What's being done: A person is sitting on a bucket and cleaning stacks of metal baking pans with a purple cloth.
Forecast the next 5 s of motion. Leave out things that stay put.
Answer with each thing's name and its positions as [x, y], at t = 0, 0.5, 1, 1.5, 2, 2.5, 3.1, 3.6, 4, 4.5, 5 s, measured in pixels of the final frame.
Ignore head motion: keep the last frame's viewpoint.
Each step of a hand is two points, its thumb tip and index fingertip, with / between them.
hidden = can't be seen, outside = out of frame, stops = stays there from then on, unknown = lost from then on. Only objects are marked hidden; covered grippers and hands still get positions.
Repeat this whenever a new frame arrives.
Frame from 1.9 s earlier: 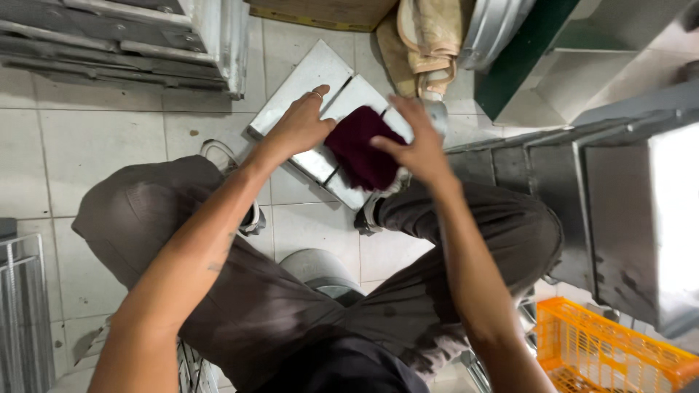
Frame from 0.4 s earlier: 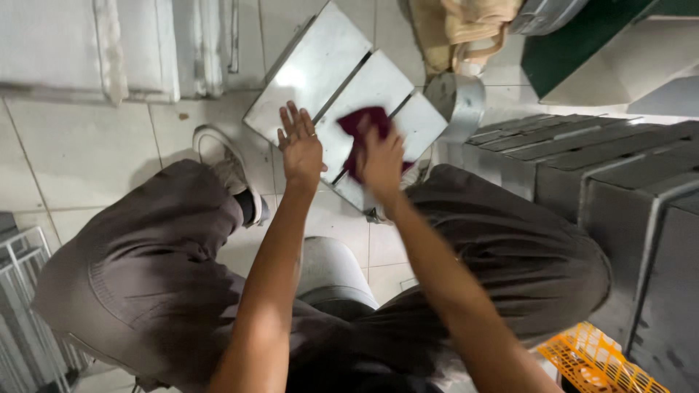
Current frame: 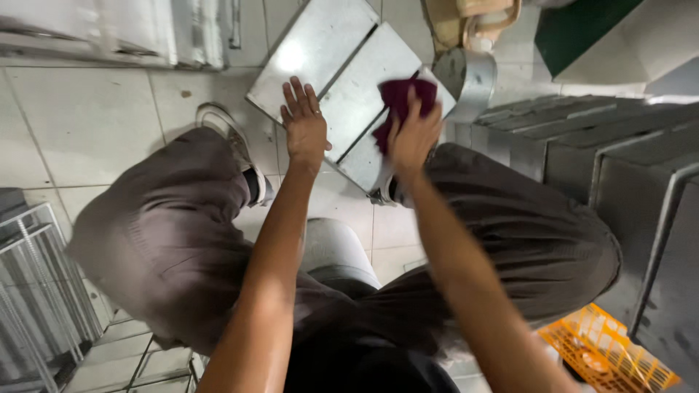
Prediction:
purple cloth: [403, 106] [399, 125] [393, 147] [369, 178] [374, 178] [372, 189] [377, 164] [383, 156] [368, 163] [365, 176] [319, 208]
left hand: [330, 149]/[307, 86] [330, 149]/[309, 86] [332, 146]/[310, 84] [333, 144]/[309, 83] [332, 143]/[309, 83] [331, 147]/[308, 87] [329, 147]/[307, 89] [330, 147]/[309, 88] [331, 145]/[307, 85] [326, 142]/[309, 92] [303, 144]/[287, 110]
right hand: [393, 114]/[412, 89] [391, 131]/[412, 114] [401, 149]/[394, 134] [364, 184]/[359, 159] [371, 187]/[360, 156] [368, 191]/[376, 159] [381, 152]/[389, 128] [387, 146]/[410, 129] [367, 170]/[382, 140] [365, 176]/[381, 148] [310, 212]/[335, 179]

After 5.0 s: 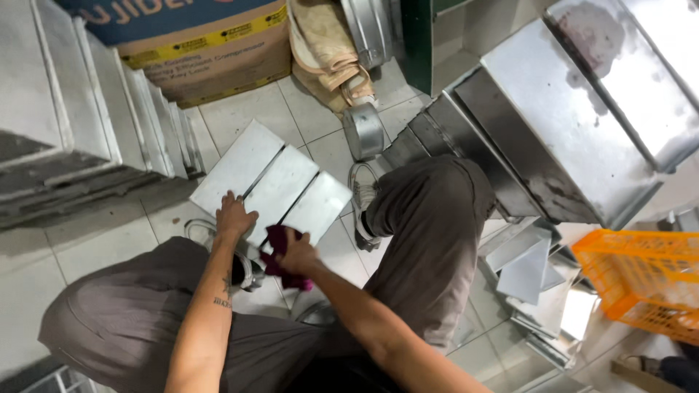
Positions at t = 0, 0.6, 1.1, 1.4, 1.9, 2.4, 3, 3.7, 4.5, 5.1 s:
purple cloth: [283, 254] [274, 266] [303, 245] [310, 262] [312, 246] [311, 205] [298, 198] [312, 176] [287, 179] [265, 176]
stack of rectangular metal baking pans: [272, 194] [262, 206] [267, 211] [285, 210] [289, 210] stops
left hand: [257, 214]/[240, 197] [216, 208]/[203, 199] [226, 236]/[213, 224] [238, 224]/[233, 212] [286, 222]/[271, 197] [303, 259]/[274, 205] [305, 257]/[277, 209] stops
right hand: [275, 259]/[288, 227] [259, 255]/[261, 240] [295, 249]/[310, 219] [299, 264]/[322, 240] [301, 236]/[325, 216] [311, 211]/[300, 187] [296, 203]/[287, 182] [314, 173]/[316, 151] [282, 178]/[265, 171] [250, 192]/[236, 182]

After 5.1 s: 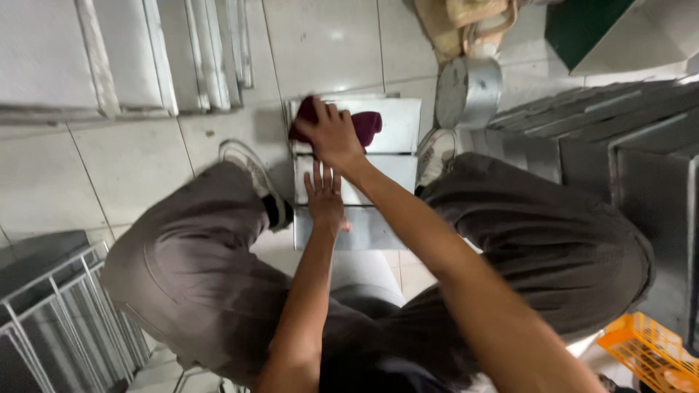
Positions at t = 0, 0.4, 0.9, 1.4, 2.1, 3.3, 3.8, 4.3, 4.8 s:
purple cloth: [335, 126] [335, 127] [333, 128] [336, 129] [335, 119] [336, 129] [339, 130] [339, 132] [368, 127]
left hand: [349, 229]/[335, 168] [352, 227]/[335, 164] [352, 228]/[336, 173] [353, 228]/[335, 177] [350, 231]/[337, 165] [351, 231]/[338, 175] [353, 227]/[338, 181] [347, 207]/[339, 171] [348, 230]/[338, 161]
right hand: [312, 142]/[298, 124] [316, 149]/[296, 132] [297, 155]/[296, 138] [299, 144]/[299, 135] [301, 110]/[303, 89] [295, 122]/[304, 110] [296, 114]/[306, 107] [301, 116]/[314, 106] [337, 105]/[351, 95]

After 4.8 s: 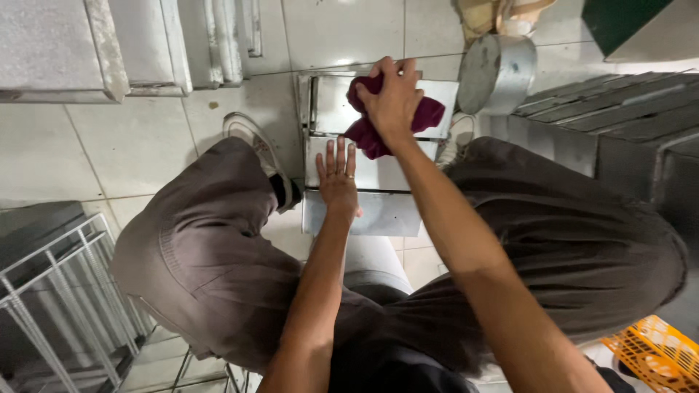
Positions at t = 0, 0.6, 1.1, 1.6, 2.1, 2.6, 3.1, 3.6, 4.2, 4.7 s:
purple cloth: [391, 115] [407, 118] [374, 121] [415, 129] [396, 140] [387, 201] [390, 204] [392, 160] [377, 185] [401, 182]
left hand: [358, 218]/[352, 147] [359, 218]/[351, 146] [358, 219]/[350, 147] [361, 215]/[352, 147] [363, 216]/[353, 145] [353, 206]/[354, 146] [344, 199]/[350, 140] [357, 210]/[349, 139] [352, 204]/[351, 139] [359, 211]/[352, 142]
right hand: [359, 88]/[375, 78] [386, 85]/[404, 77] [344, 101]/[354, 88] [436, 99]/[449, 97] [406, 117]/[420, 98] [376, 189]/[379, 172] [368, 194]/[379, 173] [385, 145]/[393, 136] [380, 174]/[398, 164] [415, 164]/[436, 152]

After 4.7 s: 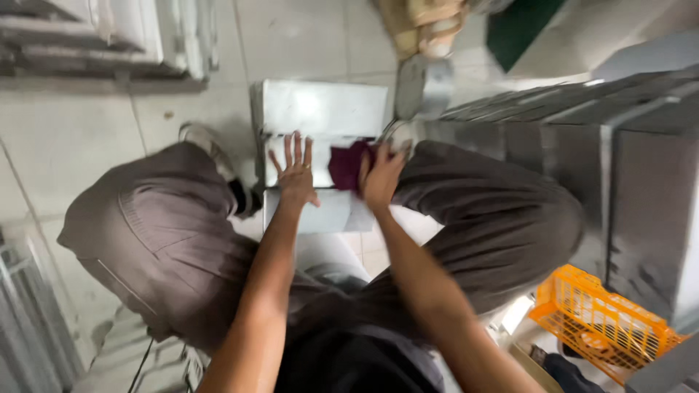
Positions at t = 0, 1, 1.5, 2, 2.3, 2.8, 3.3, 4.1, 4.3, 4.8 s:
purple cloth: [354, 166] [350, 195] [350, 195] [350, 195] [350, 195] [338, 175] [352, 145] [306, 190] [354, 162] [365, 169]
stack of rectangular metal baking pans: [322, 158] [322, 158] [322, 158] [322, 158] [322, 158] [315, 148] [316, 115] stops
left hand: [317, 206]/[307, 138] [337, 143]/[339, 126] [328, 148]/[328, 135] [264, 130]/[260, 119] [269, 153]/[247, 134] [261, 147]/[257, 159] [288, 148]/[267, 147] [294, 156]/[272, 146] stops
right hand: [365, 151]/[382, 141] outside outside outside [354, 181]/[362, 147] [340, 178]/[364, 142] [349, 146]/[354, 114] [303, 192]/[304, 166] [366, 152]/[375, 130] [380, 161]/[396, 143]

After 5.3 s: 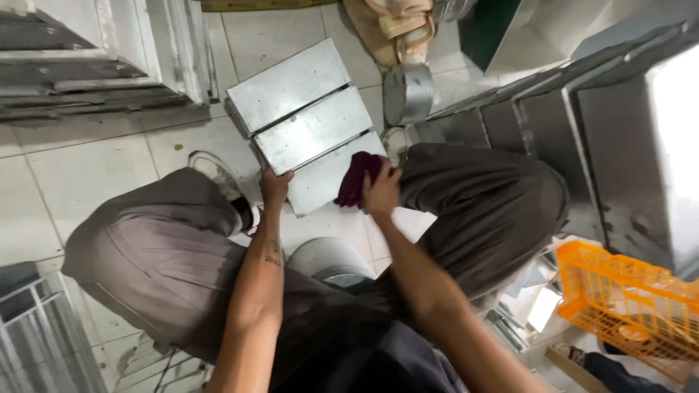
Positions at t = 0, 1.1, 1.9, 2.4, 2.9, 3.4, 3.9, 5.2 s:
purple cloth: [359, 179] [319, 191] [342, 178] [348, 169] [322, 188] [312, 189] [321, 168] [314, 177]
left hand: [291, 170]/[278, 169] [294, 169]/[279, 167] [292, 168]/[278, 169] [288, 194]/[285, 192] [289, 195]/[287, 193] [289, 195]/[288, 192] [289, 194]/[289, 195] [289, 199]/[290, 201]
right hand: [365, 173]/[385, 160] [307, 200]/[305, 178] [327, 174]/[328, 148] [332, 181]/[333, 149] [311, 202]/[299, 181] [299, 194]/[283, 185] [293, 171]/[286, 164] [296, 172]/[302, 142]

